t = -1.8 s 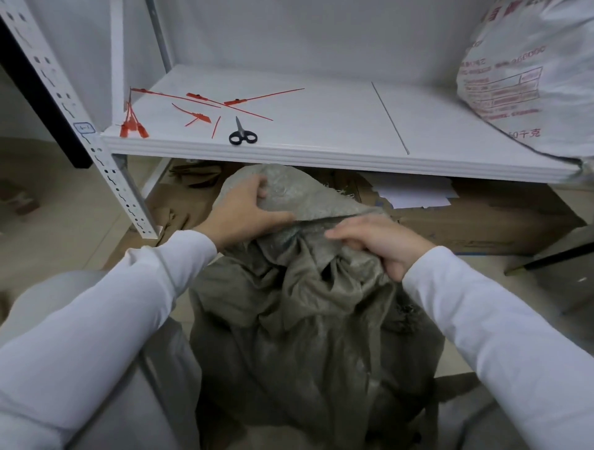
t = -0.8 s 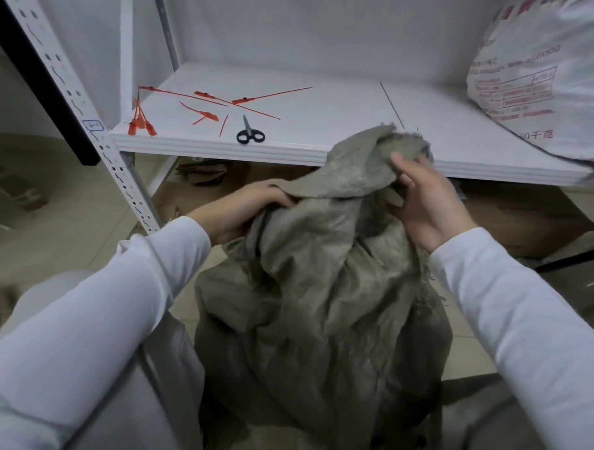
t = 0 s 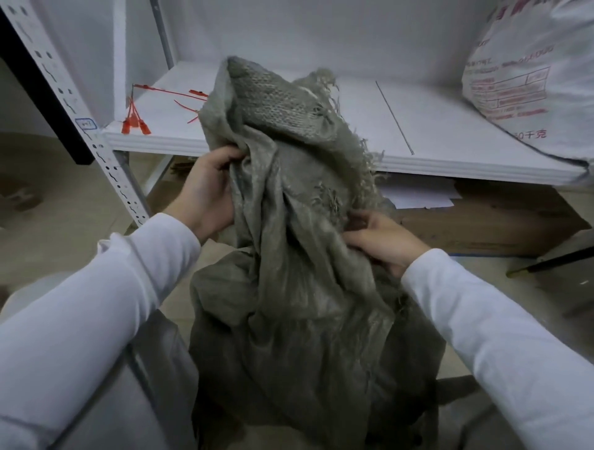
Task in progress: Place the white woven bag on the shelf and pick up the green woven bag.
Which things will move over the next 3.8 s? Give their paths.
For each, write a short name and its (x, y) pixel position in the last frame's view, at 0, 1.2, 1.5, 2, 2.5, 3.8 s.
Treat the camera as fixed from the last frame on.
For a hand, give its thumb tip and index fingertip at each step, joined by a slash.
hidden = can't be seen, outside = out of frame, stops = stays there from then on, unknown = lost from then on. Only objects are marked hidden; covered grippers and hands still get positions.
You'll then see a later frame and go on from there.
green woven bag: (306, 274) (319, 283) (317, 282) (338, 264) (320, 276) (328, 257)
left hand: (251, 154)/(273, 148) (306, 203)/(312, 184) (292, 181)/(300, 164) (297, 172)/(285, 182) (343, 223)/(337, 205) (345, 259)/(346, 226)
right hand: (327, 240)/(331, 222) (332, 199)/(338, 169) (334, 238)/(344, 195) (425, 139)/(419, 135) (332, 162)/(324, 138) (378, 138)/(373, 110)

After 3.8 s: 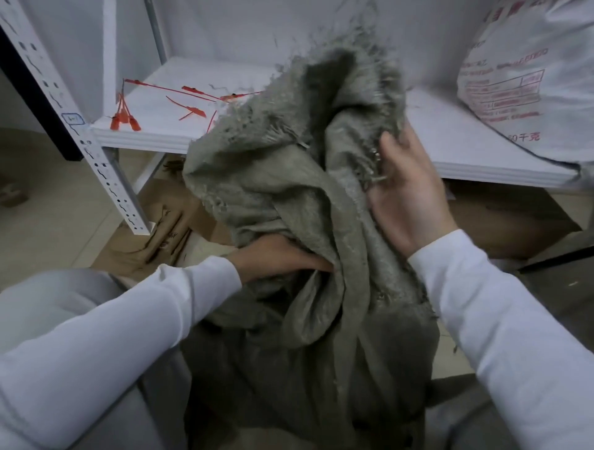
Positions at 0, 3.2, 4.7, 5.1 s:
green woven bag: (320, 260) (294, 270) (307, 275) (301, 281)
left hand: (338, 261)/(339, 227) (271, 231)/(253, 229) (309, 252)/(297, 236) (290, 246)/(279, 233)
right hand: (372, 138)/(367, 109) (314, 219)/(321, 206) (353, 181)/(368, 155) (331, 201)/(331, 161)

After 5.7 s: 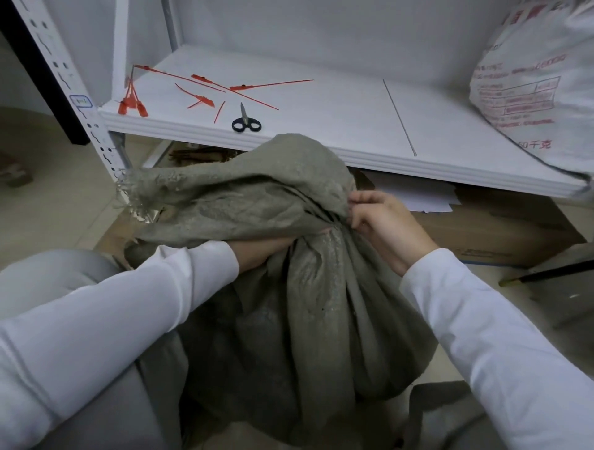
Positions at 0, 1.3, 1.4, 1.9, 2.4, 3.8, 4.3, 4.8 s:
green woven bag: (302, 283) (304, 291) (305, 289) (301, 292) (309, 299) (322, 300) (318, 294) (318, 288)
left hand: (308, 222)/(288, 208) (342, 237)/(313, 225) (335, 243)/(312, 218) (349, 256)/(315, 212) (330, 230)/(316, 208) (339, 246)/(313, 222) (331, 237)/(320, 209) (307, 241)/(312, 228)
right hand: (347, 224)/(334, 203) (322, 234)/(330, 231) (326, 228)/(335, 229) (301, 248)/(315, 232) (287, 280)/(305, 246) (339, 218)/(351, 210) (305, 223)/(305, 193) (278, 238)/(265, 202)

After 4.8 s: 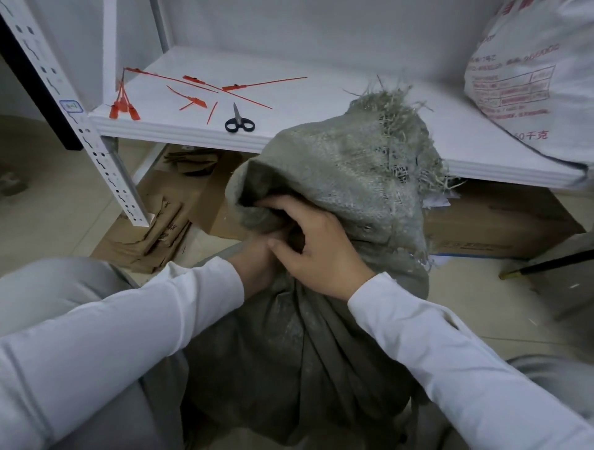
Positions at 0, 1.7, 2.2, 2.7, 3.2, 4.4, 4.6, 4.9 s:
green woven bag: (316, 288) (302, 285) (300, 285) (302, 285) (309, 288) (310, 299) (304, 296) (302, 302)
right hand: (273, 239)/(259, 203) (292, 231)/(295, 233) (318, 202)/(306, 197) (322, 209)/(321, 195) (346, 203)/(347, 200) (331, 197)/(350, 201) (295, 218)/(312, 213) (277, 239)/(270, 231)

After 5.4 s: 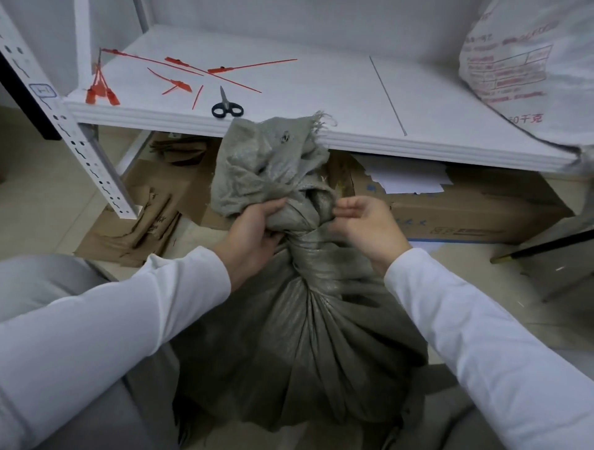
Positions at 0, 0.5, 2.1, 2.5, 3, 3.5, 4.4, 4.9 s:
green woven bag: (302, 292) (305, 288) (297, 288) (303, 296) (303, 296) (305, 304) (297, 320) (301, 323)
left hand: (289, 201)/(287, 197) (304, 221)/(317, 204) (288, 221)/(297, 209) (293, 193)/(303, 209) (306, 189)/(305, 202) (321, 209)/(318, 213) (278, 232)/(264, 238) (305, 239)/(295, 241)
right hand: (325, 228)/(330, 206) (306, 260)/(311, 243) (256, 210)/(252, 195) (315, 236)/(323, 217) (302, 283)/(301, 253) (293, 284)/(299, 263) (300, 276)/(311, 268) (297, 280)/(303, 264)

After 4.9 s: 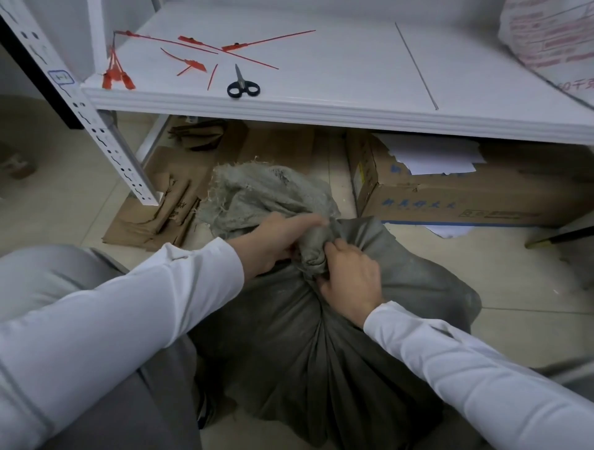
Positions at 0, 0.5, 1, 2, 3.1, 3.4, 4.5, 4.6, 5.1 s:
green woven bag: (323, 311) (324, 310) (327, 292) (331, 300) (331, 290) (329, 289) (326, 290) (324, 290) (318, 291)
left hand: (326, 224)/(317, 227) (313, 233)/(307, 230) (333, 225)/(329, 204) (343, 242)/(319, 207) (313, 209)/(308, 201) (308, 213)/(314, 207) (358, 256)/(328, 194) (360, 244)/(324, 201) (327, 212)/(285, 194)
right hand: (318, 266)/(325, 250) (317, 280)/(321, 262) (330, 223)/(335, 209) (328, 212)/(336, 207) (328, 226)/(340, 219) (313, 206)/(317, 199) (342, 180)/(346, 190) (315, 177)/(329, 186) (314, 184)/(307, 192)

